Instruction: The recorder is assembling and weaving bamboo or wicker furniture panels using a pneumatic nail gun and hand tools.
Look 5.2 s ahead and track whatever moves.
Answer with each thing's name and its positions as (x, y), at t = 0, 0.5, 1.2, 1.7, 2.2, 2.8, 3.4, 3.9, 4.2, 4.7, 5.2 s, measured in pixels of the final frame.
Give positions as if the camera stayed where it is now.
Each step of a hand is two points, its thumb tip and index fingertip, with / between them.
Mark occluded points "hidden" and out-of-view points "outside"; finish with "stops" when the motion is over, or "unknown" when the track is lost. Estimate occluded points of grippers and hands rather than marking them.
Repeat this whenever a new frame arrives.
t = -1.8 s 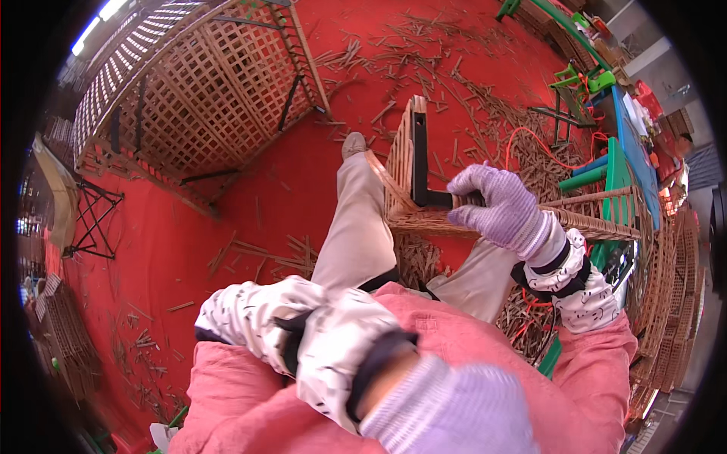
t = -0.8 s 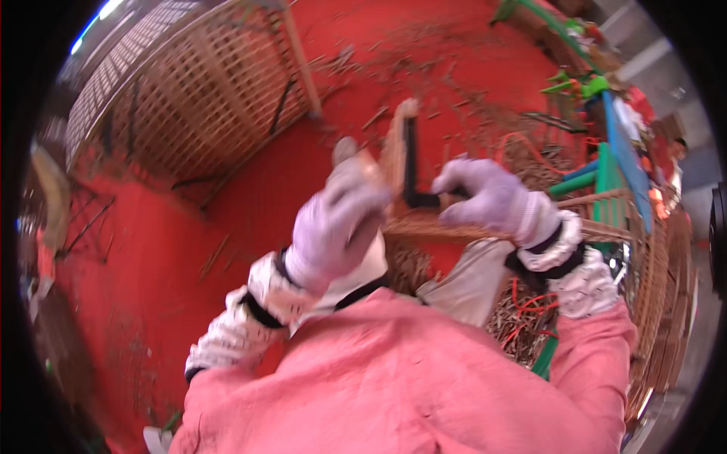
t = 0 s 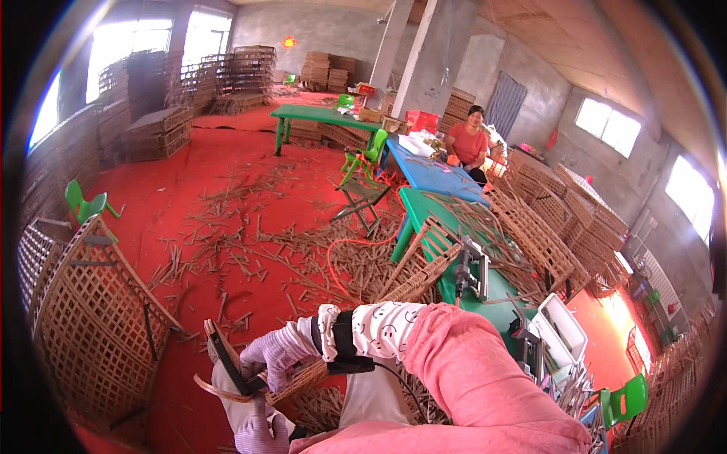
woven wicker panel with black frame: (318, 363) (314, 370) (317, 378) (298, 384) (293, 383) (296, 378) (308, 375) (313, 382) (310, 385) (293, 387) (283, 388)
long wicker strip: hidden hidden (205, 295) (254, 325) hidden hidden hidden hidden (279, 433) (271, 439) (258, 411)
left hand: (277, 411)/(261, 391) (276, 394)/(278, 394) (272, 373)/(246, 377) (252, 315)/(226, 312) (221, 325)/(200, 313) (238, 410)/(229, 412) (263, 391)/(252, 395) (278, 415)/(280, 427) (227, 331)/(229, 369) (217, 300)/(232, 323) (264, 417)/(265, 419)
right hand: (283, 393)/(251, 385) (274, 391)/(244, 378) (279, 377)/(268, 352) (277, 384)/(261, 364) (271, 376)/(257, 360) (270, 381)/(255, 371) (274, 392)/(253, 378) (265, 385)/(251, 362) (267, 387)/(257, 357) (270, 384)/(254, 368) (271, 386)/(259, 373)

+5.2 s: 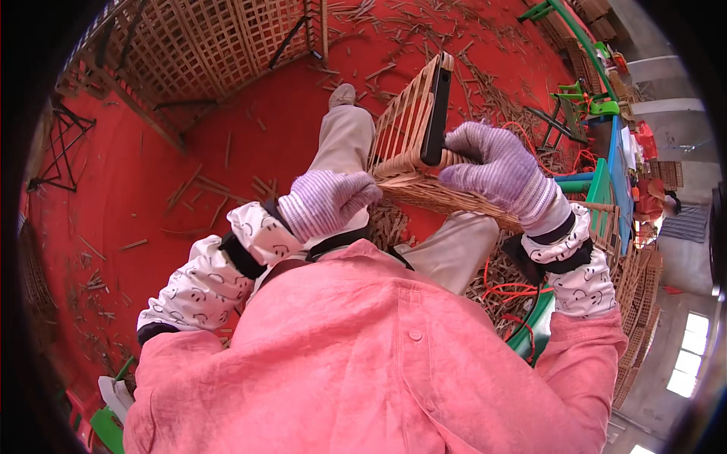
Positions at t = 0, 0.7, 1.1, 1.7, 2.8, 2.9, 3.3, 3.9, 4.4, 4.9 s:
woven wicker panel with black frame: (449, 191) (455, 201) (466, 205) (525, 208) (520, 199) (523, 199) (533, 200) (545, 201) (558, 213) (561, 206)
pink-handled snips: hidden hidden hidden hidden hidden hidden hidden (539, 411) (516, 404) (500, 413)
long wicker strip: (381, 184) (391, 211) (398, 230) (423, 153) stops
short wicker strip: hidden hidden hidden (409, 191) (471, 96) (470, 91) (367, 68) (461, 70) (478, 96) (482, 98)
left hand: (379, 194)/(372, 196) (416, 189)/(428, 170) (419, 182)/(446, 184) (430, 192)/(431, 182) (436, 169)/(452, 111) (430, 166)/(449, 119) (421, 145)/(406, 117) (482, 138)/(468, 126) (498, 161)/(484, 150) (501, 155)/(487, 150)
right hand: (441, 177)/(438, 152) (441, 185)/(411, 152) (449, 174)/(422, 150) (432, 174)/(441, 158) (435, 135)/(439, 121) (441, 128)/(447, 122) (500, 147)/(508, 153) (566, 259)/(584, 264) (505, 394)/(495, 403) (488, 405)/(495, 407)

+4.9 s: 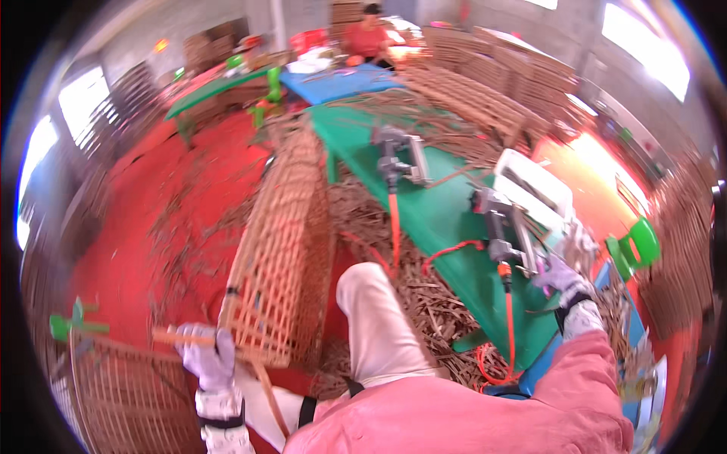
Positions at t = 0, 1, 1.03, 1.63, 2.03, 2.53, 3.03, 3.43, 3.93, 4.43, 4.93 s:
woven wicker panel with black frame: (282, 244) (275, 251) (272, 259) (242, 283) (234, 286) (226, 282) (232, 281) (231, 282) (235, 284) (237, 285) (240, 275)
gray pneumatic nail gun with red cap: (502, 227) (496, 225) (497, 226) (509, 219) (478, 210) (290, 280) (288, 331) (281, 325) (294, 339) (292, 343) (316, 305)
short wicker strip: (182, 337) (146, 332) (140, 332) (158, 307) (158, 299) (153, 298) (155, 299) (155, 301) (156, 303) stops
left hand: (223, 326)/(220, 337) (194, 331)/(187, 331) (191, 333)/(185, 335) (192, 325)/(194, 332) (184, 308)/(193, 329) (184, 308)/(193, 322) (187, 309)/(194, 320) (185, 312)/(198, 324) (186, 312)/(199, 324) (188, 311)/(201, 328) (195, 313)/(205, 329)
right hand: (538, 282)/(544, 270) (513, 227)/(517, 218) (509, 227)/(510, 220) (502, 222)/(514, 207) (494, 223)/(489, 210) (327, 301)/(317, 289) (302, 331)/(288, 327) (298, 320)/(282, 331) (277, 332)/(268, 350) (283, 336)/(271, 352) (337, 344)/(323, 327)

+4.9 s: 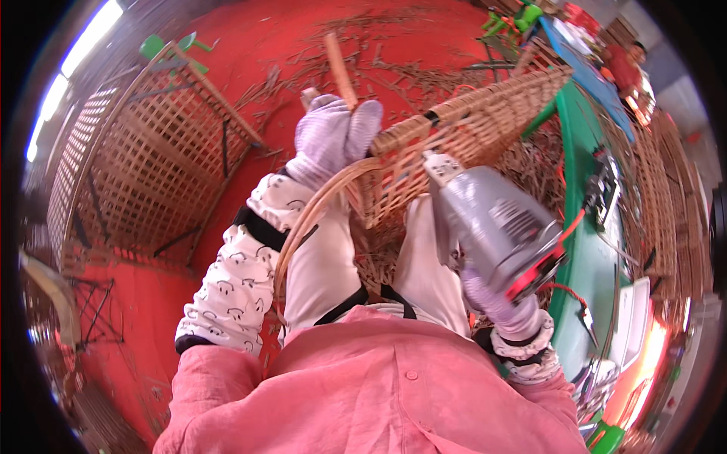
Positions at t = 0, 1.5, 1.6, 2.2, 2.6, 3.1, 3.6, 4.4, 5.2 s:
woven wicker panel with black frame: (454, 131) (479, 150) (480, 151) (471, 161) (459, 165) (420, 163) (421, 163) (458, 161) (425, 191)
gray pneumatic nail gun with red cap: (494, 227) (593, 342) (593, 342) (593, 342) (593, 342) (593, 342) (593, 342) (593, 342) hidden
pink-handled snips: hidden (591, 382) (591, 382) (604, 321) (607, 253) (463, 167) (459, 161) (609, 273) hidden
long wicker strip: (312, 210) (312, 210) (312, 210) (312, 210) (312, 210) (312, 210) (312, 210) (360, 275) (276, 131)
short wicker strip: (341, 70) (297, 106) (301, 108) (415, 203) (420, 257) (428, 214) (420, 197) hidden hidden
left hand: (370, 113)/(356, 135) (344, 142)/(349, 121) (347, 143)/(353, 121) (397, 178)/(409, 134) (414, 220)/(436, 212) (427, 244)/(445, 231) (428, 253)/(456, 234) (407, 197)/(399, 132) (412, 148)/(403, 145)
right hand: (478, 276)/(475, 248) (584, 388)/(587, 396) (583, 386)/(588, 395) (595, 364)/(607, 359) (599, 267)/(617, 237) (470, 178)/(471, 127) (458, 171)/(457, 126) (594, 288)/(610, 271) (428, 158)/(424, 121)

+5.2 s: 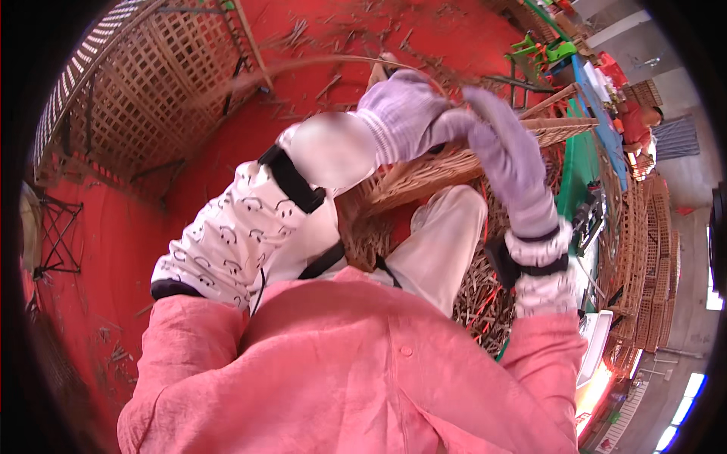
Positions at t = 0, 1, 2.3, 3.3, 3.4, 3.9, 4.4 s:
woven wicker panel with black frame: (454, 165) (445, 151) (450, 184) (477, 160) (510, 172) (487, 162) (466, 156)
gray pneumatic nail gun with red cap: hidden hidden hidden hidden hidden (563, 331) (556, 347)
long wicker strip: (335, 59) (422, 44) (338, 32) (384, 64) (350, 49) (268, 75) (258, 60)
left hand: (457, 121)/(444, 117) (425, 168)/(423, 123) (456, 217)/(435, 188) (404, 126)/(414, 130) (393, 122)/(405, 125) (342, 103)/(347, 105) (331, 84)/(335, 87)
right hand: (473, 133)/(475, 102) (431, 90)/(414, 105) (439, 71)/(456, 121) (436, 215)/(459, 174) (469, 230)/(495, 193) (564, 319)/(574, 321) (528, 376)/(539, 367)

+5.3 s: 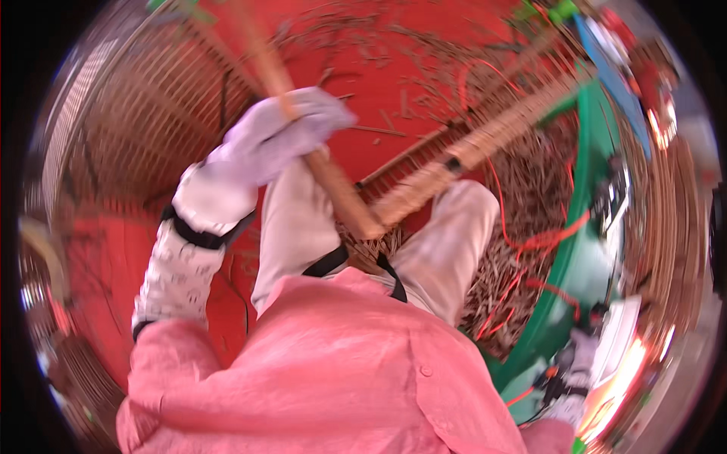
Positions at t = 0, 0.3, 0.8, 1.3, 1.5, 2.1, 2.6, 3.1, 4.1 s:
woven wicker panel with black frame: (449, 165) (410, 165) (378, 155) (368, 153) (361, 148) (373, 155) (400, 137) (504, 153) (531, 129)
gray pneumatic nail gun with red cap: (585, 340) (603, 329) (413, 157) (388, 137) (382, 135) (266, 160) (559, 332) (608, 342) (625, 331)
long wicker strip: (276, 79) (304, 72) (352, 45) (370, 50) (367, 53) (332, 45) (420, 324) (409, 271) (414, 284)
left hand: (315, 130)/(333, 122) (331, 131)/(347, 121) (345, 123)/(355, 123) (347, 127)/(360, 122) (348, 128)/(349, 134) (344, 116)/(357, 117) (397, 250)/(425, 228) (372, 217)/(389, 192) (380, 225)/(384, 214)
right hand: (574, 330)/(578, 323) (614, 337)/(619, 323) (552, 329)/(558, 254) (509, 313)/(534, 241) (495, 299)/(522, 231) (483, 292)/(496, 246) (595, 304)/(599, 299) (570, 336)/(579, 346) (550, 392)/(548, 396)

